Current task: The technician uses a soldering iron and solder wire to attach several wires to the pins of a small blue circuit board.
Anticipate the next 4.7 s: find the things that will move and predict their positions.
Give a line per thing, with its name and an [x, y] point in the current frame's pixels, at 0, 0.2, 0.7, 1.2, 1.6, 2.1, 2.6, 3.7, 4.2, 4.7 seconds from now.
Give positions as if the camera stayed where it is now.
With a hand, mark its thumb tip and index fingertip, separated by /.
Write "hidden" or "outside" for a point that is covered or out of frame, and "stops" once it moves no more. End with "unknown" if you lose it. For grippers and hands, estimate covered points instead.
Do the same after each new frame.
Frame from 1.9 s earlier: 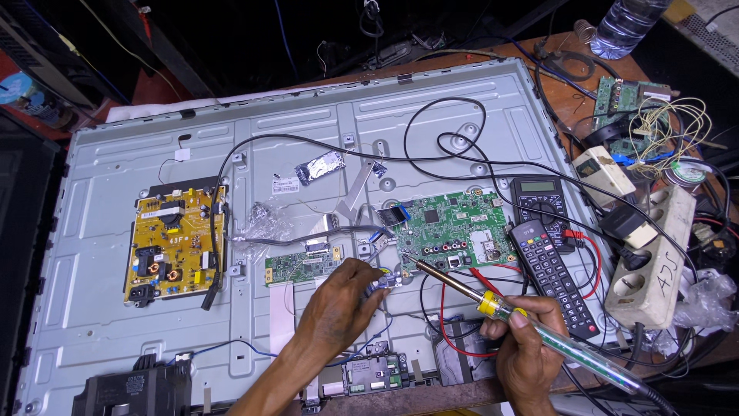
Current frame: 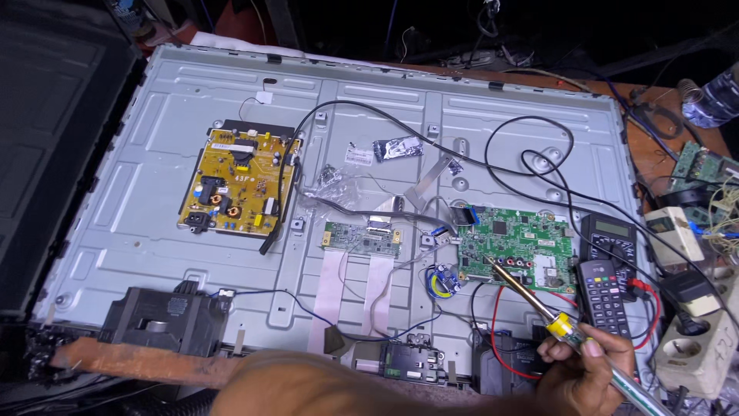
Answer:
soldering iron with green handle and yellow collar: [581, 344] [583, 350] [583, 356] [579, 366] [577, 371] [576, 371] [575, 371] [568, 371] [562, 367] [556, 363]
left hand: [383, 376]/outside [436, 292]/[467, 320] [443, 277]/[443, 258] [445, 290]/[449, 283] [452, 307]/[446, 306] [443, 303]/[435, 303] [442, 306]/[436, 303] [439, 297]/[436, 293] [446, 302]/[442, 301] [443, 304]/[439, 303]
right hand: [590, 345]/[588, 332] [585, 350]/[584, 339] [575, 346]/[566, 336] [572, 357]/[564, 345] [571, 368]/[568, 356] [570, 371]/[568, 357] [567, 369]/[565, 356] [555, 366]/[550, 354] [551, 360]/[543, 348] [546, 358]/[539, 346]

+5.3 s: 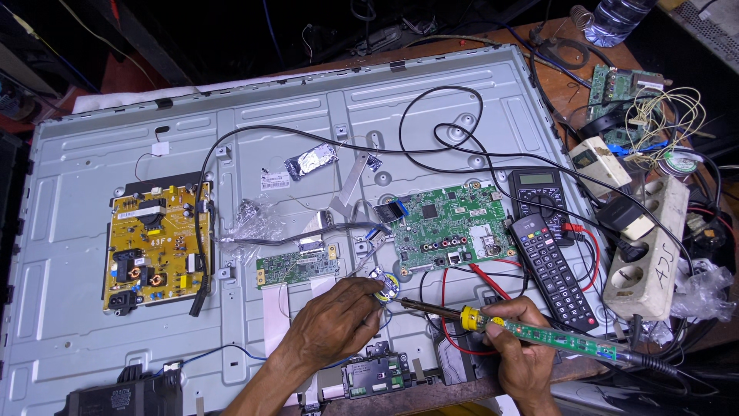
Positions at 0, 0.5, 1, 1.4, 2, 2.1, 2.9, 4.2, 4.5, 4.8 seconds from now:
soldering iron with green handle and yellow collar: [508, 327] [508, 326] [508, 326] [507, 327] [507, 328] [507, 327] [506, 328] [524, 325] stops
left hand: [379, 309]/[372, 308] [378, 309]/[373, 307] [378, 310]/[373, 306] [378, 309]/[373, 305] [379, 308]/[375, 302] [379, 307]/[375, 301] [379, 307]/[374, 303] [377, 311]/[379, 302] [379, 311]/[379, 302] [368, 298]/[365, 295]
right hand: [495, 325]/[489, 313] [495, 325]/[490, 313] [494, 324]/[490, 313] [493, 326]/[488, 313] [492, 330]/[489, 314] [492, 330]/[489, 314] [493, 329]/[489, 315] [515, 324]/[515, 309] stops

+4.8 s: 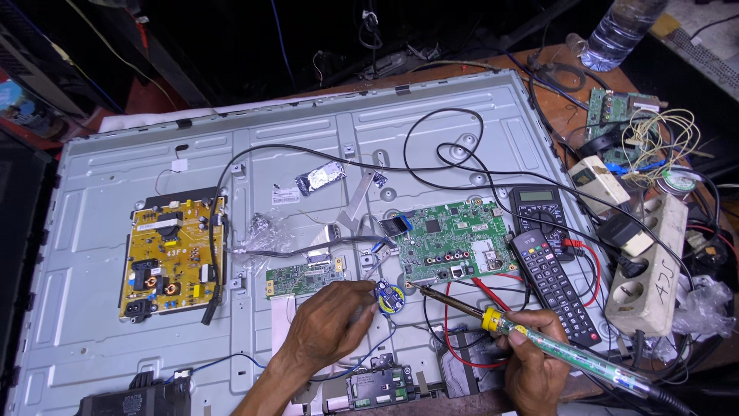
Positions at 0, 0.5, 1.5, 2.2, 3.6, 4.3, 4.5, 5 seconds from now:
soldering iron with green handle and yellow collar: [523, 334] [525, 332] [511, 313] [510, 311] [494, 312] [477, 301] [488, 306] [503, 311]
small blue circuit board: [388, 296] [388, 298] [388, 298] [370, 297] [373, 293] [373, 294] stops
left hand: [373, 307]/[370, 305] [358, 295]/[358, 291] [376, 300]/[368, 281] [381, 314]/[366, 283] [349, 242]/[350, 243] [369, 316]/[370, 309] [370, 325]/[365, 322] [371, 325]/[366, 326]
right hand: [515, 333]/[515, 320] [514, 331]/[513, 318] [497, 308]/[494, 293] [498, 308]/[496, 294] [477, 310]/[478, 293] [463, 299]/[461, 284] [472, 303]/[468, 290] [491, 309]/[482, 302]

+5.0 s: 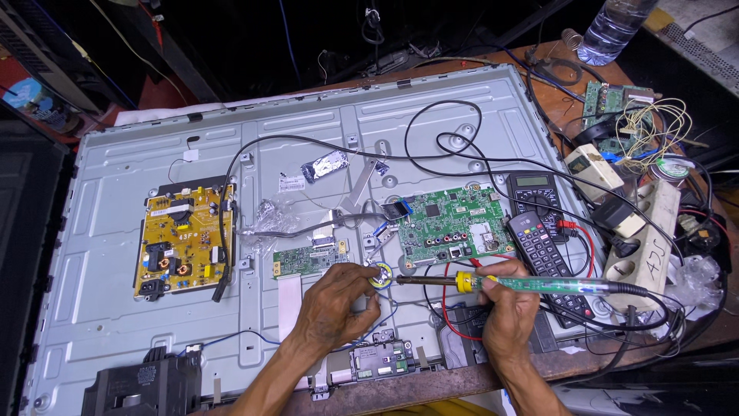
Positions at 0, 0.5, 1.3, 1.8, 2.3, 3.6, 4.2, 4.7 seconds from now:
soldering iron with green handle and yellow collar: [499, 283] [493, 228] [485, 222] [485, 224] [482, 228] [477, 234] [479, 235] [479, 245]
left hand: [374, 296]/[369, 297] [369, 293]/[365, 294] [375, 286]/[371, 281] [374, 279]/[370, 276] [371, 282]/[364, 289] [371, 284]/[362, 291] [367, 293]/[362, 290] [365, 294]/[361, 292]
right hand: [488, 281]/[479, 276] [482, 228]/[476, 225] [477, 222]/[472, 222] [477, 223]/[471, 222] [473, 231]/[466, 227] [466, 237]/[460, 232] [471, 240]/[463, 237] [469, 250]/[461, 243]

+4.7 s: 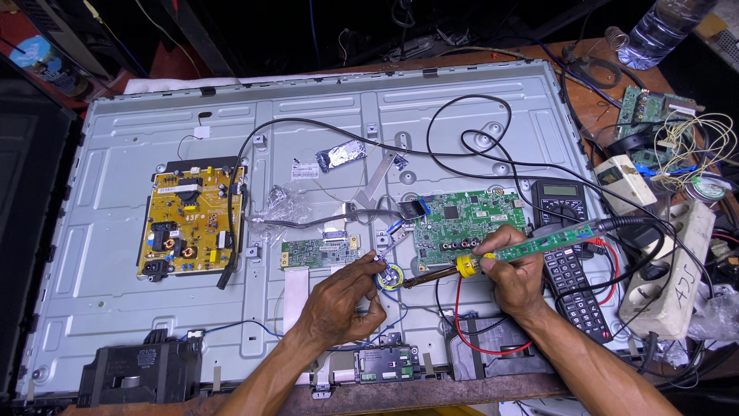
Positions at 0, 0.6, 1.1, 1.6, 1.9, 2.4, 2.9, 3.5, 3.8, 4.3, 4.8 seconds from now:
soldering iron with green handle and yellow collar: [499, 257] [501, 255] [504, 255] [502, 257] [503, 264] [499, 291] [493, 311] [489, 315] [488, 315] [489, 320] [496, 314]
right hand: [488, 261]/[480, 253] [496, 259]/[489, 250] [498, 258]/[492, 249] [498, 261]/[491, 251] [494, 268]/[490, 259] [485, 295]/[481, 289] [475, 314]/[470, 302] [472, 318]/[466, 307] [472, 318]/[466, 307] [473, 325]/[467, 311] [483, 319]/[476, 306]

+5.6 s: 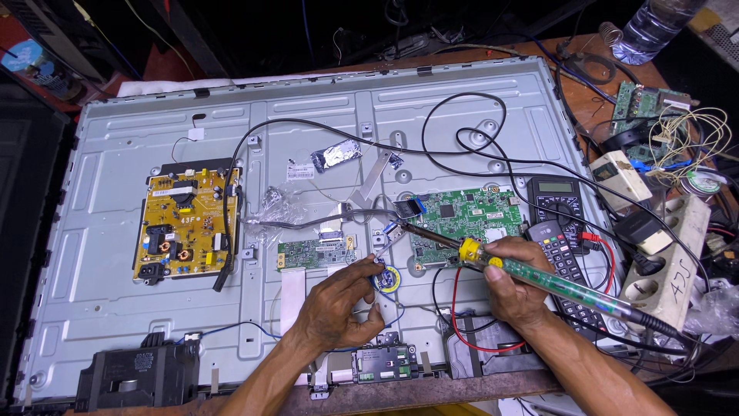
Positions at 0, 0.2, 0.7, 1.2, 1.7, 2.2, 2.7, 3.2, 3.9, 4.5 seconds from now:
soldering iron with green handle and yellow collar: [506, 266] [496, 259] [488, 242] [481, 146] [463, 144] [452, 142] stops
small blue circuit board: [385, 275] [384, 276] [383, 275] [385, 274] [401, 215] [375, 208] [346, 195] [248, 163] [342, 238] [369, 267]
left hand: [374, 306]/[369, 302] [380, 298]/[370, 302] [377, 294]/[367, 263] [391, 293]/[380, 256] [406, 239]/[400, 196] [387, 229]/[371, 195] [361, 210]/[340, 179] [273, 172]/[245, 156] [350, 256]/[333, 227] [376, 290]/[367, 254]
right hand: [491, 268]/[494, 251] [480, 261]/[478, 243] [478, 245]/[473, 218] [483, 134]/[456, 136] [462, 135]/[452, 128] [457, 132]/[428, 136] [386, 256]/[376, 217] [442, 263]/[422, 262] [452, 272]/[440, 275] [363, 215]/[347, 191]

